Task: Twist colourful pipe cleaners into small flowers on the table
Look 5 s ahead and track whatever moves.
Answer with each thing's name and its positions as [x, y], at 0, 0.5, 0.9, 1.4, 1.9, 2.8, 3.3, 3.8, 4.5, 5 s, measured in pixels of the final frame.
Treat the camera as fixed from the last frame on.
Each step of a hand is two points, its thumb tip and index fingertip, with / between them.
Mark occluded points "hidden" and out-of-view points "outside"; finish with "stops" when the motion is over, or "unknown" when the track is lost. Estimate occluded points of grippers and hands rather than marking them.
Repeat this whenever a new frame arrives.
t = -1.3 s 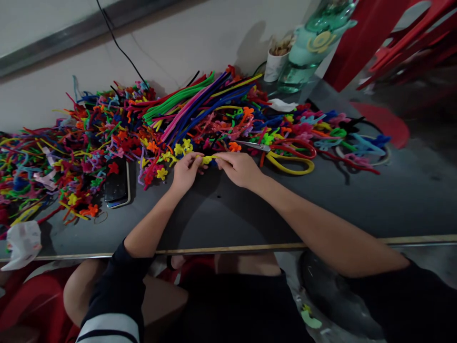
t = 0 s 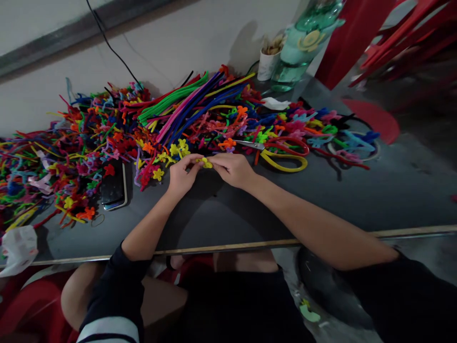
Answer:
yellow pipe cleaner flower: [206, 163] [204, 158] [206, 164] [206, 166] [206, 165] [208, 158] [208, 159] [208, 158] [210, 166] [211, 174]
left hand: [203, 162]/[203, 158] [204, 160]/[202, 155] [202, 160]/[202, 163] stops
right hand: [212, 163]/[203, 165] [208, 163]/[203, 164] [206, 162]/[209, 167] [202, 169]/[207, 172] [202, 170]/[203, 174] [204, 160]/[209, 167] [204, 160]/[207, 167] [203, 161]/[207, 168] [208, 172]/[208, 176] [208, 182]/[213, 183]

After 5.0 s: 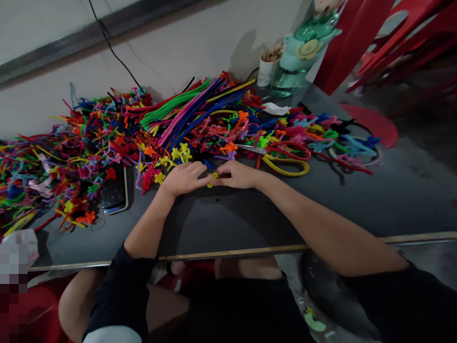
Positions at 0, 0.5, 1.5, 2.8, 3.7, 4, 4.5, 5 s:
yellow pipe cleaner flower: [213, 178] [215, 178] [212, 167] [208, 162] [212, 175] [211, 197] [210, 170] [214, 189]
left hand: [205, 176]/[208, 178] [206, 176]/[209, 178] [208, 167]/[208, 171] [203, 161]/[203, 163] [217, 175]/[218, 177] [213, 185]/[235, 202] [206, 169]/[225, 168] [205, 158]/[238, 193]
right hand: [210, 186]/[215, 187] [215, 185]/[214, 187] [207, 173]/[211, 178] [209, 165]/[214, 173] [207, 169]/[205, 174] [207, 177]/[203, 181] [210, 175]/[210, 175] [207, 176]/[205, 182]

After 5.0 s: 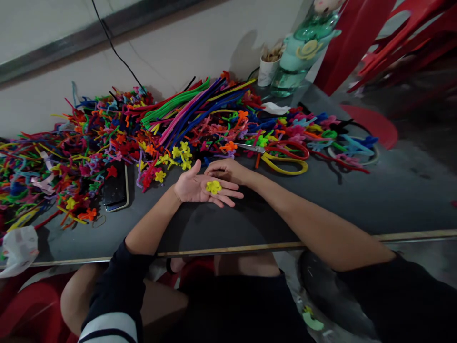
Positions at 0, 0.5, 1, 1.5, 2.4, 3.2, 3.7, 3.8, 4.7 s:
yellow pipe cleaner flower: [214, 187] [215, 193] [207, 166] [211, 168] [206, 164] [206, 165] [204, 160] [204, 158] [208, 169]
left hand: [205, 156]/[237, 191] [209, 171]/[239, 202] [214, 166]/[219, 159] [214, 166]/[218, 167] [208, 160]/[207, 162] [210, 161]/[207, 166] [208, 160]/[207, 159] [208, 159]/[205, 154] [210, 164]/[210, 170]
right hand: [207, 174]/[205, 180] [207, 178]/[205, 183] [210, 159]/[208, 162] [208, 162]/[205, 164] [210, 165]/[205, 163] [212, 163]/[209, 165] [214, 160]/[210, 163] [212, 161]/[210, 163] [211, 166]/[208, 165]

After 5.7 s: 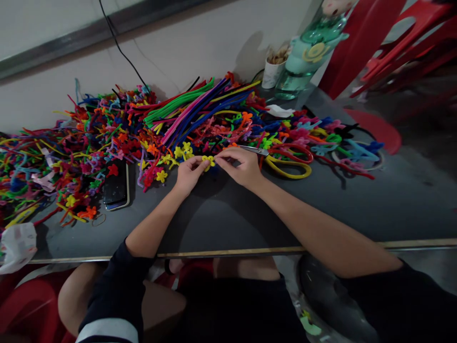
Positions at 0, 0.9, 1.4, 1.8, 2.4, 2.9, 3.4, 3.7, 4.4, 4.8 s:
yellow pipe cleaner flower: [208, 161] [211, 167] [211, 161] [211, 164] [214, 175] [210, 161] stops
left hand: [211, 160]/[208, 162] [214, 165]/[210, 172] [215, 164]/[214, 162] [214, 165]/[215, 168] [219, 172]/[217, 179] [209, 161]/[208, 162] [212, 162]/[211, 167] [215, 164]/[214, 168] [214, 164]/[212, 168] [212, 163]/[211, 166]
right hand: [217, 159]/[214, 161] [212, 165]/[211, 166] [216, 160]/[215, 162] [217, 162]/[213, 156] [215, 170]/[216, 171] [211, 172]/[213, 171] [214, 166]/[213, 165] [215, 165]/[213, 166] [217, 162]/[216, 164] [213, 169]/[213, 169]

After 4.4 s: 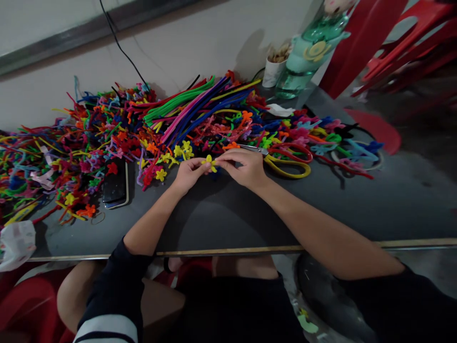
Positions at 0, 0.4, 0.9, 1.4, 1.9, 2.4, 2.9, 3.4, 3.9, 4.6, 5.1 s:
yellow pipe cleaner flower: [211, 164] [211, 162] [211, 162] [211, 163] [213, 172] [215, 173] [210, 165] [210, 166] [212, 172] [210, 159] [209, 160]
left hand: [213, 163]/[212, 167] [211, 162]/[210, 165] [215, 163]/[210, 164] [217, 164]/[211, 166] [216, 173]/[213, 174] [221, 178]/[214, 178] [212, 167]/[213, 165] [209, 166]/[211, 165] [211, 172]/[211, 175] [209, 163]/[207, 157] [208, 162]/[209, 164]
right hand: [216, 161]/[215, 163] [212, 168]/[212, 168] [211, 170]/[213, 169] [211, 170]/[214, 168] [216, 172]/[218, 175] [214, 181]/[217, 181] [210, 166]/[211, 162] [214, 166]/[211, 166] [211, 179]/[216, 172] [211, 160]/[210, 162] [210, 164]/[209, 163]

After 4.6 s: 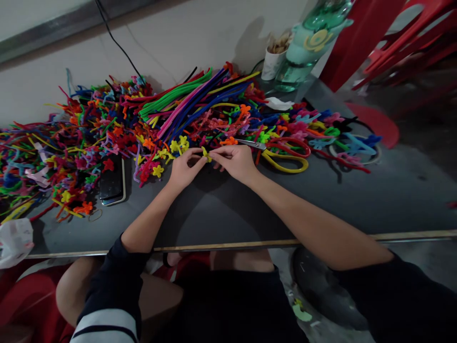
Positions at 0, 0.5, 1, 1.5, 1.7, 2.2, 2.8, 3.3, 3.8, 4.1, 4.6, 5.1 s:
yellow pipe cleaner flower: [206, 154] [206, 155] [206, 158] [206, 159] [208, 157] [208, 160] [208, 163] [206, 160] [210, 163] [209, 163] [205, 158] [207, 157]
left hand: [206, 159]/[204, 152] [205, 158]/[206, 160] [206, 162]/[208, 163] [201, 161]/[206, 159] [202, 161]/[206, 159] [202, 160]/[209, 159] [205, 166]/[209, 166] [204, 164]/[207, 160] [207, 162]/[211, 159] [207, 163]/[210, 162] [203, 159]/[206, 154] [205, 157]/[209, 154]
right hand: [208, 156]/[207, 157] [207, 160]/[205, 158] [206, 167]/[208, 161] [210, 159]/[207, 157] [209, 159]/[207, 162] [210, 156]/[206, 157] [208, 167]/[207, 161] [206, 161]/[206, 161] [209, 162]/[209, 164] [206, 164]/[207, 163] [205, 163]/[203, 159] [206, 159]/[205, 159]

